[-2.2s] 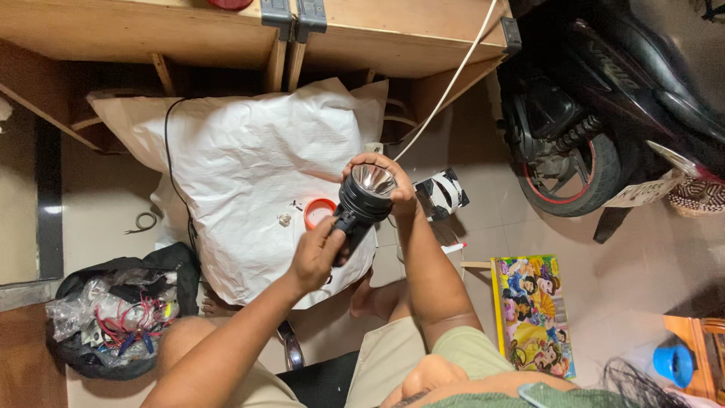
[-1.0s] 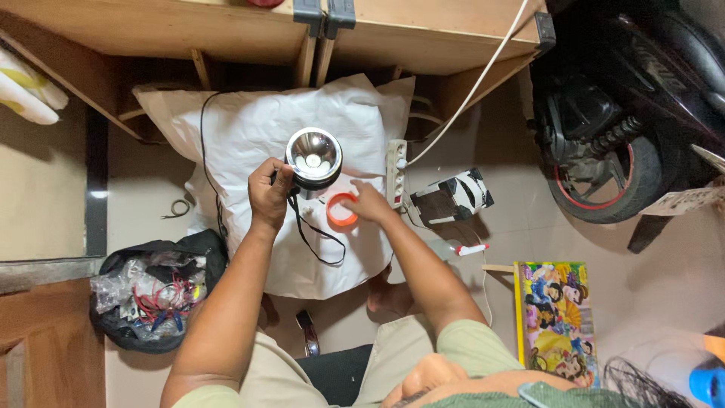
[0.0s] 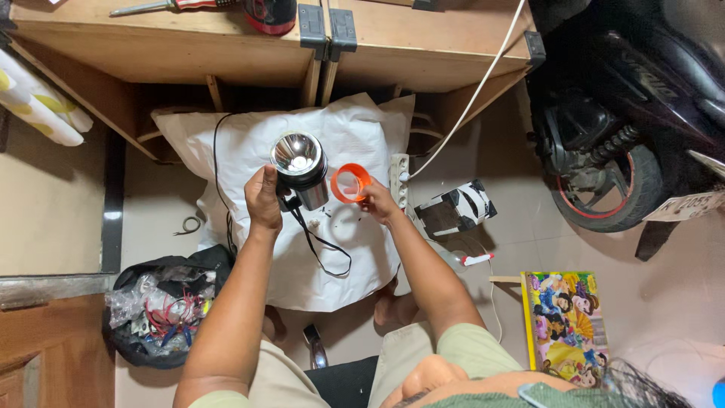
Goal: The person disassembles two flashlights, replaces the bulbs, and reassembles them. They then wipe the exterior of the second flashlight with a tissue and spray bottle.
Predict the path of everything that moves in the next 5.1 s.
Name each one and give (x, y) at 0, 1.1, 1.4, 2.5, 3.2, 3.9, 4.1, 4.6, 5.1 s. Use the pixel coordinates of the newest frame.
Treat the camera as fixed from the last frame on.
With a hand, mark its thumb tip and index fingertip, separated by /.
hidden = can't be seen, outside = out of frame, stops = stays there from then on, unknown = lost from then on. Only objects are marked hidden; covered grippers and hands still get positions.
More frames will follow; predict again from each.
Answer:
black flashlight with orange switch and wrist strap: (300, 170) (307, 169) (308, 169) (307, 170) (307, 171) (306, 171) (307, 172) (309, 171) (325, 179)
orange lens ring: (350, 182) (358, 171) (358, 173) (355, 178) (355, 174) (355, 175) (354, 178) (358, 173) (375, 158)
left hand: (266, 168)/(286, 180) (277, 165)/(293, 178) (278, 163)/(293, 178) (277, 164)/(292, 181) (276, 163)/(293, 178) (276, 163)/(293, 179) (276, 163)/(293, 179) (278, 162)/(294, 177) (302, 169)/(308, 184)
right hand: (363, 192)/(355, 179) (352, 184)/(357, 161) (353, 182)/(355, 167) (356, 174)/(354, 168) (353, 178)/(353, 166) (352, 179)/(353, 170) (352, 178)/(352, 169) (378, 157)/(354, 162) (400, 148)/(366, 142)

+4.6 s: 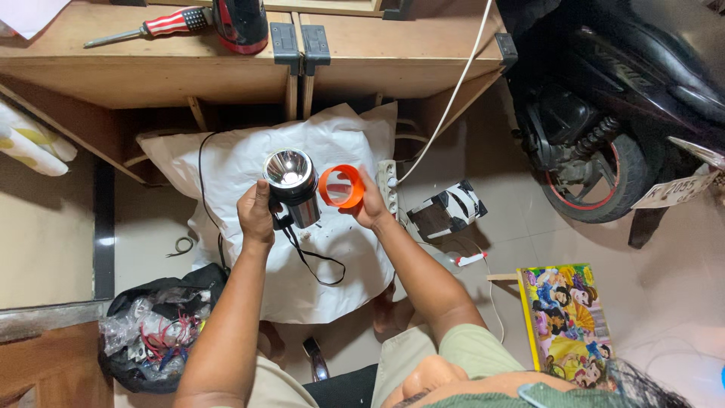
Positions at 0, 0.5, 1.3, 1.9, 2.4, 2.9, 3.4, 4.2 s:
black flashlight with orange switch and wrist strap: (292, 187) (309, 194) (310, 209) (310, 205) stops
orange lens ring: (341, 186) (355, 169) (330, 180) (332, 187) stops
left hand: (259, 181)/(279, 194) (285, 186)/(293, 200) (308, 189)/(296, 207) (319, 206)/(299, 208) (324, 219)/(300, 205) stops
right hand: (362, 167)/(338, 175) (381, 158)/(348, 154) (331, 201)/(334, 156) (333, 214)/(331, 158) (346, 190)/(365, 187) (348, 172)/(345, 148) (329, 208)/(330, 158) (329, 216)/(328, 162)

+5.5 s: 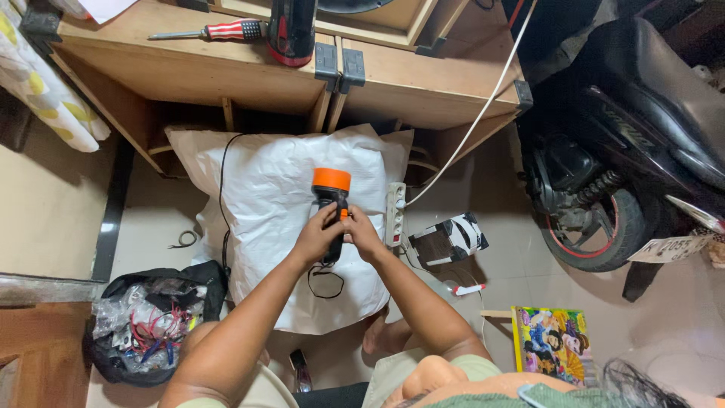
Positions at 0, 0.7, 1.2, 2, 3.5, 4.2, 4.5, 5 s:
black flashlight with orange switch and wrist strap: (331, 215) (342, 221) (348, 222) (353, 216) (389, 176) (427, 18) (422, 15) (403, 21)
orange lens ring: (331, 179) (330, 182) (333, 179) (337, 173) (364, 143) (398, 63) (398, 61) (384, 68)
left hand: (344, 222)/(341, 206) outside outside (312, 244)/(306, 237) (353, 272)/(341, 241) (357, 269)/(345, 244) (358, 271)/(346, 245) (365, 265)/(353, 241)
right hand: (342, 217)/(339, 213) (358, 198)/(349, 209) (355, 199)/(349, 208) (363, 191)/(353, 198) (397, 177)/(391, 168) (432, 51)/(440, 58) (431, 42)/(439, 44) (416, 55)/(424, 62)

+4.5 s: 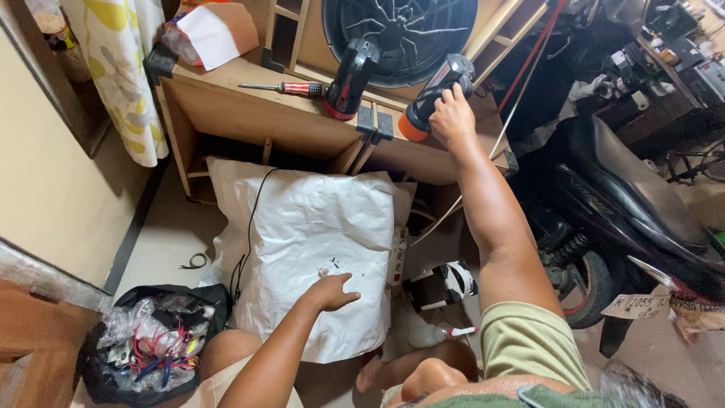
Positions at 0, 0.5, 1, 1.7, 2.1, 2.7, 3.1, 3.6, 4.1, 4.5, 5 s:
black flashlight with red switch: (352, 76) (352, 76) (352, 76) (366, 79) (382, 140) (359, 243) (362, 256) (357, 253) stops
red lens ring: (339, 110) (339, 110) (339, 110) (350, 112) (350, 158) (350, 245) (353, 262) (346, 256) (349, 261) (348, 261) (340, 248)
left hand: (357, 296)/(347, 274) (362, 295)/(352, 274) (359, 292)/(349, 270) (352, 291)/(341, 269) (352, 263)/(322, 218) (368, 255)/(352, 217) (372, 275)/(356, 228) (366, 277)/(350, 232) (366, 279)/(354, 238) (368, 279)/(354, 238) (359, 267)/(342, 235)
right hand: (437, 116)/(443, 119) (427, 123)/(432, 129) (346, 118)/(360, 97) (361, 79)/(365, 79) (411, 141)/(401, 139) (385, 233)/(378, 238) (379, 246)/(366, 262) (384, 262)/(363, 263) (390, 262)/(370, 273) (391, 263)/(370, 273) (380, 258)/(361, 262)

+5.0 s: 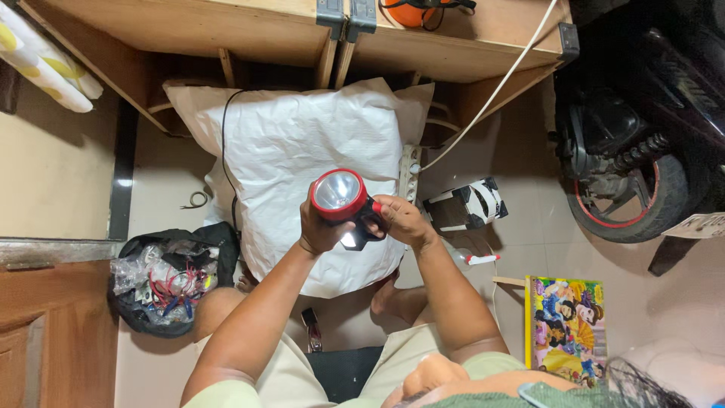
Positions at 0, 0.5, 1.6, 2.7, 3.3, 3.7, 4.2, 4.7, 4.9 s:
black flashlight with red switch: (348, 211) (351, 208) (346, 205) (337, 205) (324, 215) (318, 212) (331, 212) (323, 203) (322, 201)
red lens ring: (338, 194) (338, 176) (335, 181) (355, 195) (353, 196) stops
left hand: (358, 223)/(335, 183) (338, 198)/(336, 174) (356, 209)/(334, 171) (358, 214)/(340, 178) (354, 219)/(341, 190) (347, 215)/(338, 185) (355, 232)/(341, 194) (349, 220)/(338, 176) (348, 214)/(337, 175)
right hand: (385, 207)/(364, 210) (383, 186)/(361, 195) (380, 190)/(358, 194) (350, 211)/(362, 177) (344, 200)/(353, 184) (345, 193)/(348, 179) (340, 203)/(342, 180) (341, 224)/(341, 172) (339, 213)/(355, 164)

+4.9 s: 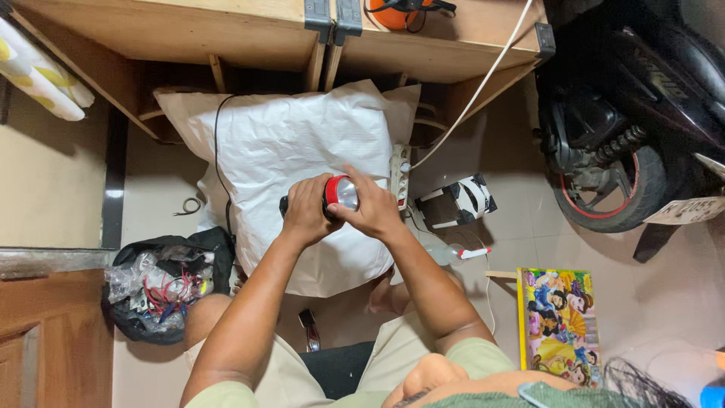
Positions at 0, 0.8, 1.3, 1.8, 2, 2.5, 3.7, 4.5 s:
black flashlight with red switch: (315, 201) (319, 202) (326, 199) (328, 200) (329, 200) (332, 201) (331, 199) (326, 199)
right hand: (333, 212)/(346, 163) (332, 222)/(329, 170) (327, 222)/(341, 163) (327, 221)/(339, 162) (327, 224)/(339, 169) (329, 226)/(340, 170) (329, 222)/(350, 162) (351, 222)/(340, 175)

